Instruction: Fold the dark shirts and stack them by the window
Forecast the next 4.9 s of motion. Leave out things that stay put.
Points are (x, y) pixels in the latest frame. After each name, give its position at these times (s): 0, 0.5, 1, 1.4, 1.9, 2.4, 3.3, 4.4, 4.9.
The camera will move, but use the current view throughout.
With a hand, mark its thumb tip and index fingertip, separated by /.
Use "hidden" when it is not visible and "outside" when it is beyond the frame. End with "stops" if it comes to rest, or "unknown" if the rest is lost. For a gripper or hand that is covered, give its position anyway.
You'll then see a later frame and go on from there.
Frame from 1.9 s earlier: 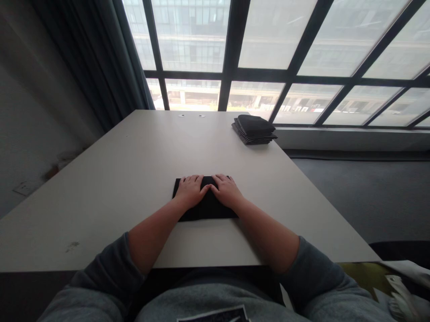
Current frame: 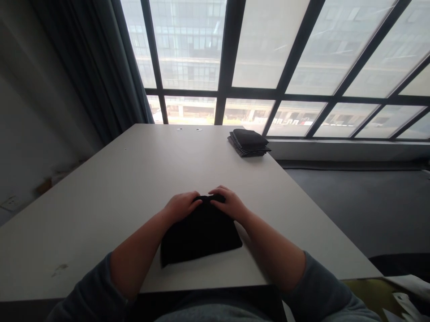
folded black shirt: (202, 229) (201, 218) (212, 218) (225, 141) hidden hidden (254, 133) stops
left hand: (200, 201)/(200, 200) (194, 192)/(193, 194) (198, 197)/(198, 203) (198, 202)/(202, 203) (199, 204)/(202, 204) (197, 203)/(200, 203) (199, 195)/(194, 184) (178, 237)/(184, 218) (176, 237)/(184, 219)
right hand: (211, 201)/(208, 194) (218, 206)/(216, 176) (226, 196)/(211, 192) (232, 123)/(229, 124) unknown

